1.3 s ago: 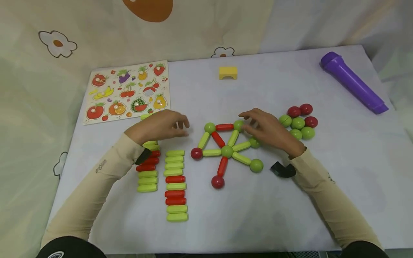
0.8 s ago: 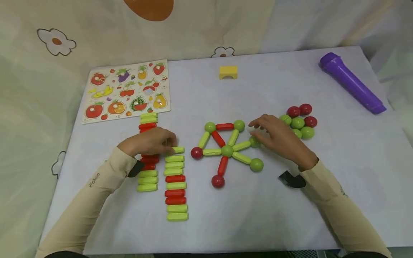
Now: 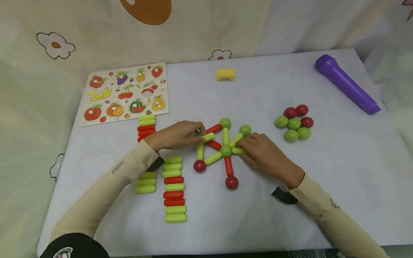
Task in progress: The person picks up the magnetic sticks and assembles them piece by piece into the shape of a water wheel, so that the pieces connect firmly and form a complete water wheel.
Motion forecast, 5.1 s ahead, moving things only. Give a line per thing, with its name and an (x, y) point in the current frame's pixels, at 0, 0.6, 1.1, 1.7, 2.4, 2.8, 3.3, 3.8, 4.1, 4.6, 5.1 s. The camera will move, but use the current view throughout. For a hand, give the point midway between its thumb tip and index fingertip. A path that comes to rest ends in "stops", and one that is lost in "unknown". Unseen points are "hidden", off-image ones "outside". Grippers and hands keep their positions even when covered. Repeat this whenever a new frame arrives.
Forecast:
green magnetic stick: (206, 138) (218, 118) (226, 122) (221, 129) (219, 128) (219, 128) (219, 128) (219, 129) (209, 135) (206, 145) (207, 145)
green magnetic stick: (173, 160) (173, 160) (173, 160) (173, 160) (173, 160) (173, 160) (180, 143) (210, 128) (207, 136) (218, 125) (226, 125)
left hand: (206, 140) (218, 121) (228, 124) (222, 130) (207, 123) (176, 155) (182, 145) (217, 128) (209, 138) (220, 127) (229, 126)
right hand: (240, 153) (235, 125) (240, 128) (240, 130) (238, 133) (235, 148) (247, 145) (248, 141) (241, 132) (236, 130) (243, 132)

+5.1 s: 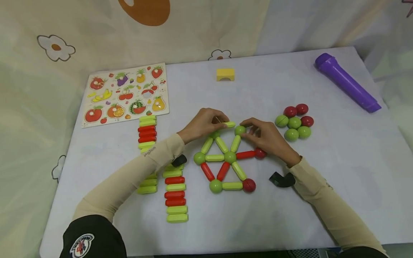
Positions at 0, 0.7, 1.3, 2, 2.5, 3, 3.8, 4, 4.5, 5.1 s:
green magnetic stick: (207, 145) (206, 146) (200, 147) (200, 147) (200, 147) (199, 148) (204, 165) stops
green magnetic stick: (226, 125) (227, 131) (217, 130) (217, 130) (218, 131) (212, 135) (203, 143) stops
green magnetic stick: (174, 168) (174, 168) (174, 168) (178, 162) (209, 127) (242, 127) (234, 126) (234, 128) (232, 129) (225, 127)
left hand: (229, 126) (228, 131) (199, 134) (178, 163) (209, 128) (244, 126) (234, 130) (232, 131) (231, 130) (227, 128)
right hand: (243, 131) (243, 130) (243, 141) (248, 136) (250, 143) (249, 141) (244, 132) stops

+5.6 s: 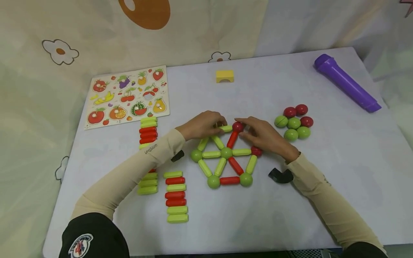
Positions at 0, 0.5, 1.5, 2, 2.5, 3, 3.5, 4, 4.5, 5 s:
green magnetic stick: (205, 168) (205, 168) (205, 168) (205, 168) (205, 168) (205, 167) (210, 174) (235, 184) stops
green magnetic stick: (203, 143) (203, 142) (203, 142) hidden hidden hidden (195, 154) (209, 173) stops
green magnetic stick: (225, 129) (223, 129) (223, 129) hidden hidden hidden hidden (205, 148) stops
green magnetic stick: (173, 175) (173, 175) (187, 149) (248, 139) (250, 138) (250, 138) (231, 126) (224, 130) stops
green magnetic ball: (291, 135) (291, 135) (291, 135) hidden hidden hidden (299, 143) (308, 154) stops
left hand: (226, 130) (186, 155) (187, 153) (244, 136) (250, 135) (251, 136) (228, 126) (224, 133) (221, 129) (190, 183)
right hand: (240, 128) (242, 128) (247, 127) (255, 126) (256, 124) (257, 130) (242, 133) (238, 128) stops

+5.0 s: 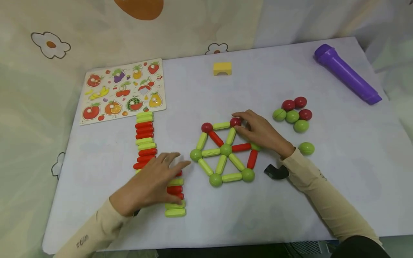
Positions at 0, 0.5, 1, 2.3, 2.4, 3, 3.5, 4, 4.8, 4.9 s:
red magnetic stick: (177, 173) (174, 171) (172, 150) (215, 129) (214, 130) (227, 144) stops
green magnetic stick: (175, 182) (175, 185) (170, 162) stops
red magnetic stick: (174, 190) (175, 192) (169, 169) stops
red magnetic stick: (179, 196) (175, 186) (172, 175) stops
green magnetic stick: (176, 205) (176, 199) (175, 182) stops
green magnetic stick: (176, 212) (178, 207) (175, 190) stops
green magnetic ball: (307, 148) (307, 148) (307, 148) (307, 148) (307, 148) (307, 148) (307, 148) (277, 145) (227, 141) (227, 140)
left hand: (187, 179) (181, 193) (179, 165) (218, 129) (218, 130) (231, 146) (221, 144) (194, 142) (190, 145) (179, 151)
right hand: (236, 122) (235, 123) (236, 123) (241, 154) (242, 152) (242, 147) (244, 145) unknown

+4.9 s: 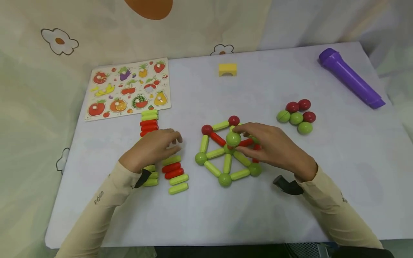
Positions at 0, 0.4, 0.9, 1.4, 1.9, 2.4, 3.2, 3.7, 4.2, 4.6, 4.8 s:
green magnetic stick: (172, 161) (175, 154) (233, 135) (257, 129) (248, 130) (246, 129) (246, 129) (246, 129) (248, 132) stops
red magnetic stick: (172, 168) (172, 168) (172, 168) (173, 167) (173, 167) (174, 166) (229, 139) (271, 120) (261, 133) stops
left hand: (184, 149) (177, 157) (231, 136) (240, 141) (235, 136) (177, 164) (226, 144) (248, 135) (244, 140) stops
right hand: (239, 142) (252, 130) (238, 135) (261, 129) (253, 128) (268, 117) (244, 140) (267, 128) (265, 135) (306, 126) (305, 131)

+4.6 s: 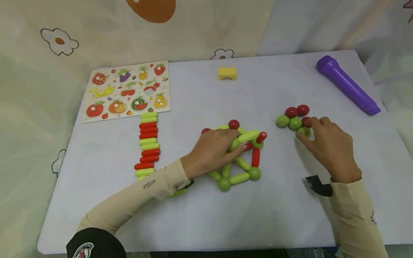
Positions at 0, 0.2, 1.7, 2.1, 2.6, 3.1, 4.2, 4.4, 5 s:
red magnetic stick: (179, 175) (179, 175) (179, 175) (177, 175) (201, 156) (238, 165) (244, 157) stops
green magnetic stick: (179, 183) (179, 183) (179, 183) (179, 183) (179, 183) hidden hidden (183, 180) (186, 173)
green magnetic ball: (303, 133) (300, 134) (266, 130) stops
left hand: (243, 146) (243, 144) (184, 167) (176, 179) (200, 161) (238, 168) (232, 177) (189, 177) (188, 177)
right hand: (306, 131) (305, 135) (277, 132) (280, 132) (265, 145) (265, 146) (268, 146) (270, 146) (278, 137)

